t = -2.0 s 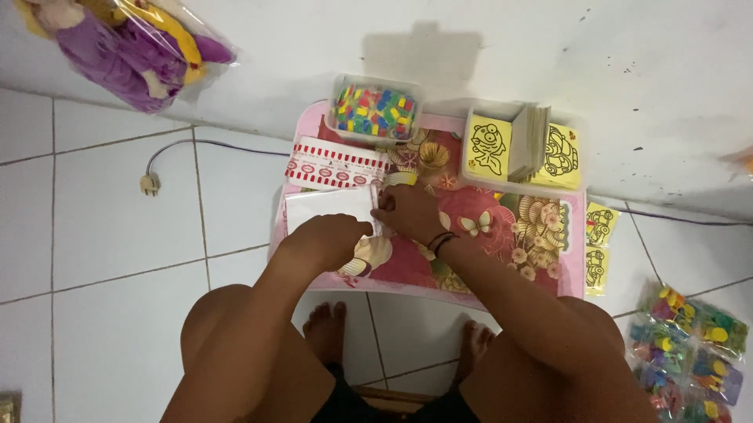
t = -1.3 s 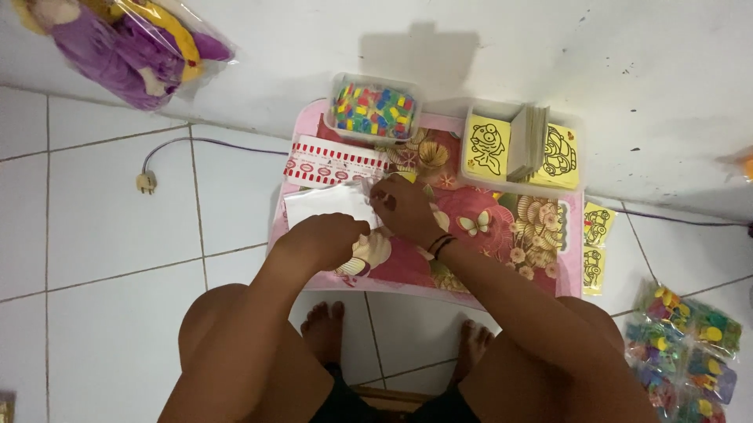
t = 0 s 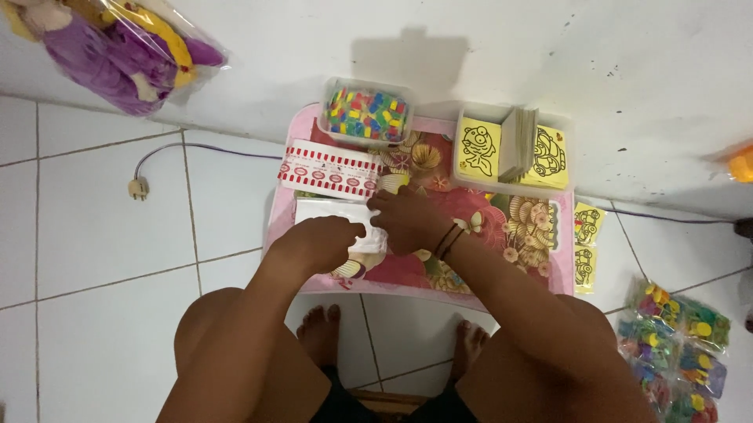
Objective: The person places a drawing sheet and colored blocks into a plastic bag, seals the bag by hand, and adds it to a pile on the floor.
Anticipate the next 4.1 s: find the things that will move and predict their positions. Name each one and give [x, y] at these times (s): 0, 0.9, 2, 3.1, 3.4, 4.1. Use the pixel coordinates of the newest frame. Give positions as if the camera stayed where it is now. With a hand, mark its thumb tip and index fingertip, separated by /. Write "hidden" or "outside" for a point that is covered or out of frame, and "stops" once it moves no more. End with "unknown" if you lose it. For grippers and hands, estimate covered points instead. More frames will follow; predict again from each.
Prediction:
clear plastic bag: [339, 217] [338, 213] [423, 174] [432, 200] [434, 204] [426, 203]
left hand: [341, 245]/[356, 237] [345, 247]/[356, 241] [383, 223]/[393, 175] [421, 209]/[419, 196] [414, 212]/[413, 205] [411, 207]/[412, 207]
right hand: [396, 236]/[384, 224] [387, 216]/[370, 219] [464, 167]/[457, 158] [446, 197]/[442, 187] [451, 177]/[455, 165] [461, 182]/[441, 185]

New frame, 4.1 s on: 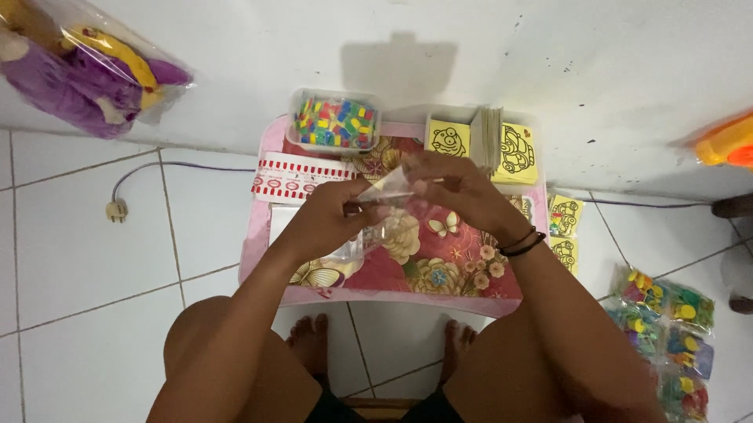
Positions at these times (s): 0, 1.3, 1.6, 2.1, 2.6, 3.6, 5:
yellow fish drawing sheet: [448, 140] [448, 140] [448, 140] [448, 140] [448, 140] [449, 144] [442, 119]
left hand: [374, 209]/[378, 209] [379, 226]/[375, 203] [382, 216]/[378, 196] [358, 217]/[366, 200] [357, 221]/[371, 208] [357, 219]/[370, 208] [366, 197]/[366, 178]
right hand: [421, 182]/[403, 186] [433, 159]/[424, 168] [424, 172]/[430, 206] [458, 160]/[453, 151] [449, 174]/[441, 153] [460, 153]/[451, 142] [480, 136]/[482, 122]

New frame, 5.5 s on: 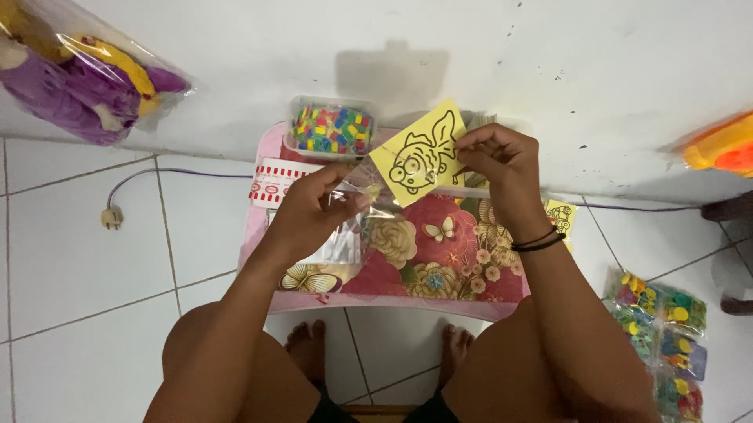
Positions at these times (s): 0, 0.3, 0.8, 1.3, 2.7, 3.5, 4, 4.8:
clear plastic bag: [371, 202] [370, 203] [392, 198] [396, 204] [337, 139] [277, 114] [278, 111] [321, 137]
yellow fish drawing sheet: [421, 154] [423, 156] [396, 190] [389, 214] [308, 148] [238, 120] [233, 118] [289, 146]
left hand: [363, 196]/[365, 180] [362, 197]/[365, 181] [373, 208]/[377, 197] [376, 203]/[381, 194] [305, 163]/[296, 146] [259, 147]/[240, 129] [259, 143]/[246, 124] [298, 160]/[287, 138]
right hand: [463, 153]/[461, 144] [464, 152]/[461, 143] [433, 180]/[428, 149] [435, 168]/[416, 178] [433, 147]/[434, 149] [336, 162]/[335, 143] [338, 158]/[344, 147] [413, 121]/[444, 87]

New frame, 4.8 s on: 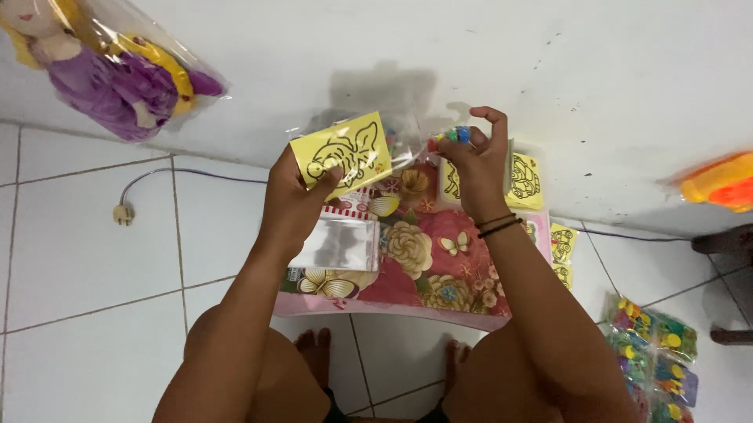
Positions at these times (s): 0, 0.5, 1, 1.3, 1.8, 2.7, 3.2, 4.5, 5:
clear plastic bag: [356, 149] [403, 183] [415, 201] [418, 196] [416, 199] [420, 216] [426, 214] [423, 217] [416, 214]
yellow fish drawing sheet: [342, 155] [380, 185] [395, 202] [395, 198] [391, 202] [402, 215] stops
small bunch of colored blocks: [449, 139] [474, 167] [458, 186] [469, 180] [467, 187] [418, 205] [417, 204] [392, 203] [384, 195]
left hand: [335, 170]/[324, 149] [371, 190]/[367, 173] [376, 190]/[376, 189] [379, 186]/[380, 183] [369, 189]/[371, 185] [384, 206]/[387, 205] [399, 202]/[394, 204] [389, 203]/[387, 209] [393, 202]/[382, 204]
right hand: [442, 141]/[472, 112] [483, 163]/[486, 148] [472, 185]/[468, 164] [495, 175]/[490, 146] [490, 184]/[482, 150] [436, 198]/[433, 188] [432, 201]/[431, 199] [410, 209]/[407, 188] [407, 202]/[407, 187]

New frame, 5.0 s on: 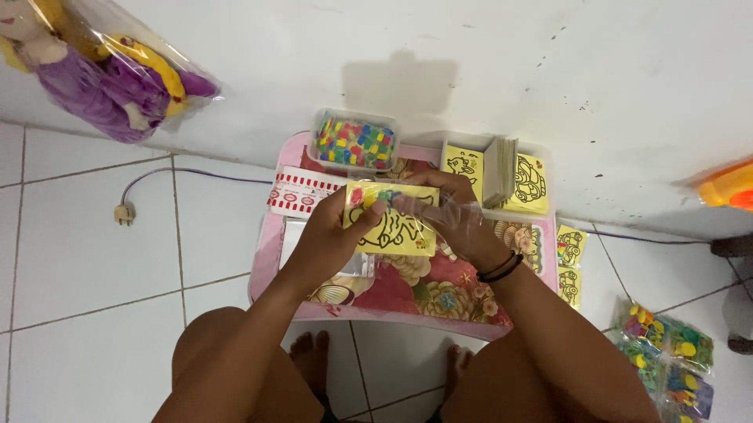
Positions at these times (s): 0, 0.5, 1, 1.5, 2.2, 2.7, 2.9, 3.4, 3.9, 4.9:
clear plastic bag: [409, 219] [373, 182] [362, 180] [372, 183] [373, 183] [387, 187] [393, 191] [396, 187] [403, 189] [392, 181]
yellow fish drawing sheet: [391, 219] [349, 186] [342, 184] [354, 187] [354, 186] [370, 191] [376, 195] [377, 193] [385, 194] [374, 187]
small bunch of colored blocks: [375, 199] [329, 170] [324, 168] [336, 170] [337, 169] [352, 175] [358, 177] [359, 175] [367, 180] [354, 174]
left hand: [383, 207]/[374, 207] [323, 173]/[328, 174] [320, 170]/[324, 169] [330, 177]/[333, 174] [332, 176]/[336, 173] [347, 177]/[352, 175] [351, 182]/[358, 180] [352, 178]/[356, 175] [383, 202]/[369, 186] [381, 200]/[362, 176]
right hand: [399, 206]/[400, 189] [444, 168]/[441, 149] [416, 194]/[420, 181] [424, 192]/[424, 187] [478, 146]/[478, 145] [455, 175]/[450, 165] [452, 174]/[449, 167] [448, 173]/[444, 164] [430, 185]/[432, 171] [493, 148]/[435, 153]

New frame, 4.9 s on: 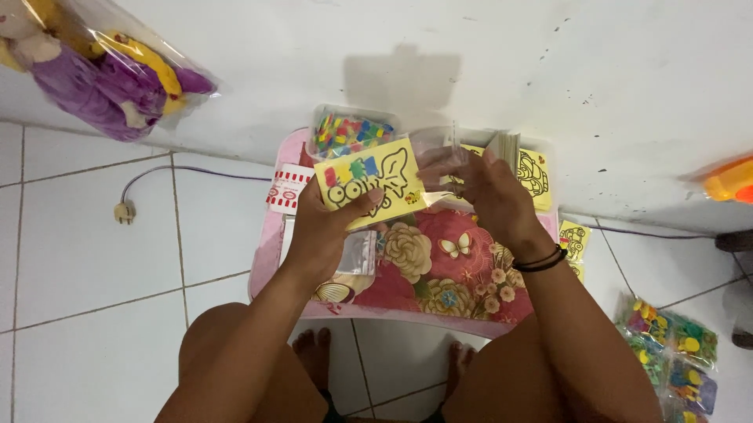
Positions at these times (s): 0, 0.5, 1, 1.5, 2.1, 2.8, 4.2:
clear plastic bag: [389, 177] [390, 182] [391, 184] [390, 176] [395, 160] [403, 201] [407, 200]
yellow fish drawing sheet: [372, 183] [375, 186] [375, 187] [370, 183] [375, 171] [401, 222] [407, 219]
small bunch of colored blocks: [352, 170] [356, 171] [358, 173] [357, 181] [366, 185] [408, 236] [414, 235]
left hand: [378, 196]/[360, 172] [386, 199]/[360, 172] [388, 203]/[360, 176] [388, 197]/[359, 172] [383, 197]/[354, 168] [373, 186]/[370, 176] [372, 193]/[376, 162]
right hand: [492, 143]/[433, 149] [460, 167]/[420, 181] [437, 200]/[409, 191] [449, 168]/[442, 158] [428, 169]/[431, 169] [427, 195]/[426, 190] [432, 189]/[443, 186]

